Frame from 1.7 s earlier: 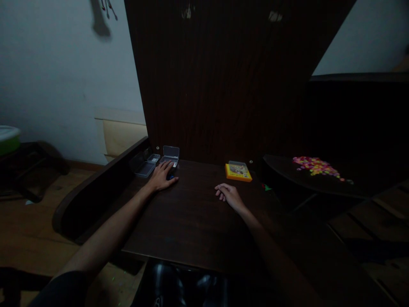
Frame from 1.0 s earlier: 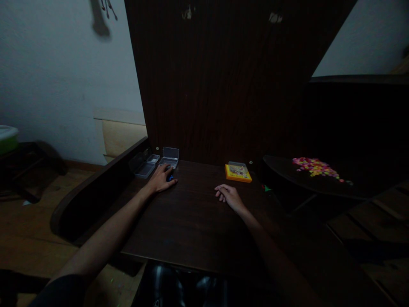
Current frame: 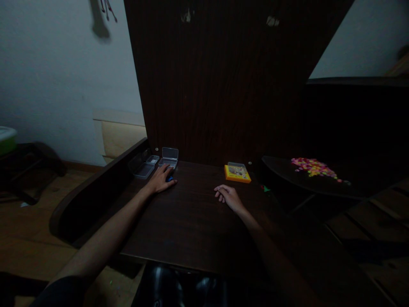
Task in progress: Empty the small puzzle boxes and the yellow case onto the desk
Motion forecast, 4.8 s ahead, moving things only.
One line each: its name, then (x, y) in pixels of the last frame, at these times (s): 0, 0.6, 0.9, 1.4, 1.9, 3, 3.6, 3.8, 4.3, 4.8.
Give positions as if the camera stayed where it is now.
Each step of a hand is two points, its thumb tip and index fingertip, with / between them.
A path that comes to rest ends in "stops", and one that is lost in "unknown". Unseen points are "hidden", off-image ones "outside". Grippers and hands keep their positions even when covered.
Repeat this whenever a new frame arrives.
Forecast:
clear plastic hinged box: (236, 164) (236, 164) (236, 164) (236, 164) (236, 164) (236, 166) (237, 170) (237, 172) (226, 177) (204, 187)
left hand: (176, 181)/(173, 169) (145, 161)/(156, 164) (164, 185)/(162, 174) (177, 185)/(177, 175) (174, 184)/(177, 175) (167, 184)/(166, 166) (147, 211)/(152, 207) (163, 219)/(170, 215) (201, 201)/(200, 180) (206, 197)/(204, 177)
right hand: (217, 188)/(214, 191) (217, 188)/(214, 191) (217, 189)/(214, 192) (220, 186)/(217, 189) (235, 183)/(237, 174) (235, 177)/(235, 169) (240, 180)/(234, 171) (242, 181)/(234, 172) (236, 188)/(225, 179) (214, 194)/(203, 189)

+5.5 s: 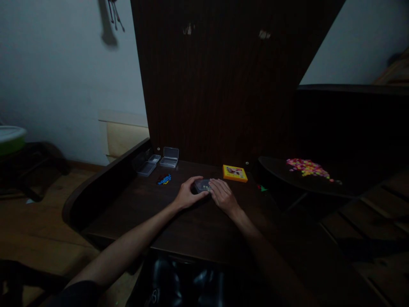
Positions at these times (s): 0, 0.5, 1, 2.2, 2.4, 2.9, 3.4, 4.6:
clear plastic hinged box: (203, 186) (204, 189) (212, 190) (177, 173) (158, 170) (154, 169) (157, 172) (161, 172)
pale yellow puzzle pieces: (208, 188) (208, 193) (216, 193) (182, 177) (163, 173) (158, 174) (159, 174) (162, 176)
left hand: (207, 193)/(203, 179) (207, 196)/(204, 181) (208, 200)/(205, 176) (175, 184)/(170, 168) (159, 181)/(152, 165) (154, 180)/(150, 164) (155, 182)/(157, 166) (154, 183)/(162, 173)
right hand: (211, 191)/(206, 184) (210, 192)/(207, 189) (220, 182)/(219, 182) (223, 178)/(219, 182) (220, 180)/(216, 184) (218, 181)/(215, 186) (217, 182)/(214, 187) (215, 184)/(213, 188)

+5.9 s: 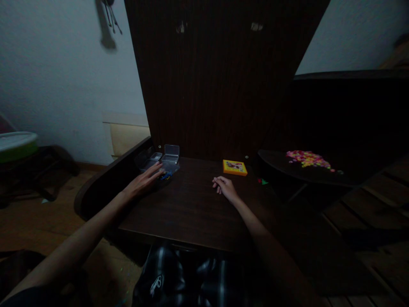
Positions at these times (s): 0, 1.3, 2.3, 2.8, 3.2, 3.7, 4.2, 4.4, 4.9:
clear plastic hinged box: (165, 168) (162, 162) (199, 173) (201, 173) (200, 173) (190, 162) (187, 157) stops
left hand: (154, 179)/(164, 171) (160, 173)/(159, 159) (195, 184)/(192, 171) (194, 183)/(194, 175) (195, 187)/(202, 186) (182, 171)/(187, 172) (183, 166)/(187, 166) stops
right hand: (214, 178)/(213, 183) (213, 178)/(213, 184) (207, 187)/(207, 179) (208, 185)/(205, 188) (208, 185)/(205, 184) (209, 186)/(206, 177) (217, 181)/(212, 177) (226, 177)/(223, 171) (229, 177)/(230, 169)

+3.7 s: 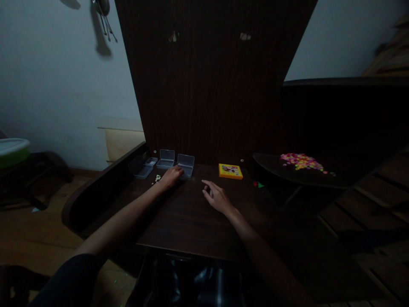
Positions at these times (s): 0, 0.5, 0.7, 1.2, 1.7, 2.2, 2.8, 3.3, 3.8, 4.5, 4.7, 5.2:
yellow hinged case: (231, 171) (231, 171) (231, 171) (230, 170) (230, 171) (230, 172) (228, 173) (228, 176) (223, 177) (218, 179) (215, 182) (215, 181)
left hand: (177, 177)/(183, 177) (178, 171)/(183, 171) (179, 171)/(182, 170) (179, 172)/(182, 169) (179, 172)/(183, 165) (174, 168)/(176, 162) (169, 182)/(163, 172) (169, 178)/(169, 175) (170, 179)/(169, 173) (169, 180)/(170, 177) stops
right hand: (204, 192)/(200, 182) (212, 186)/(208, 182) (222, 182)/(218, 175) (225, 181)/(226, 173) (225, 182)/(226, 174) (225, 182)/(225, 175) (225, 183)/(224, 177) (224, 183)/(230, 173) (225, 185)/(229, 176) (220, 185)/(227, 178) (221, 181)/(225, 180) (225, 177)/(224, 181)

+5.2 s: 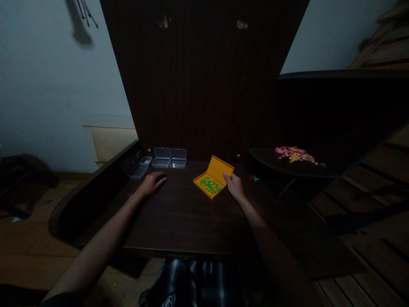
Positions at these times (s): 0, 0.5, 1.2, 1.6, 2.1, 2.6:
green puzzle pieces: (210, 185) (211, 187) (204, 184) (199, 176) (201, 177) (199, 180)
left hand: (167, 179)/(167, 176) (165, 175)/(164, 169) (186, 176)/(192, 179) (189, 176)/(195, 174) (190, 177)/(200, 175) (189, 179)/(195, 173)
right hand: (224, 173)/(222, 177) (226, 171)/(224, 172) (221, 172)/(221, 171) (213, 178)/(215, 173) (211, 177)/(212, 172) (210, 178)/(211, 173)

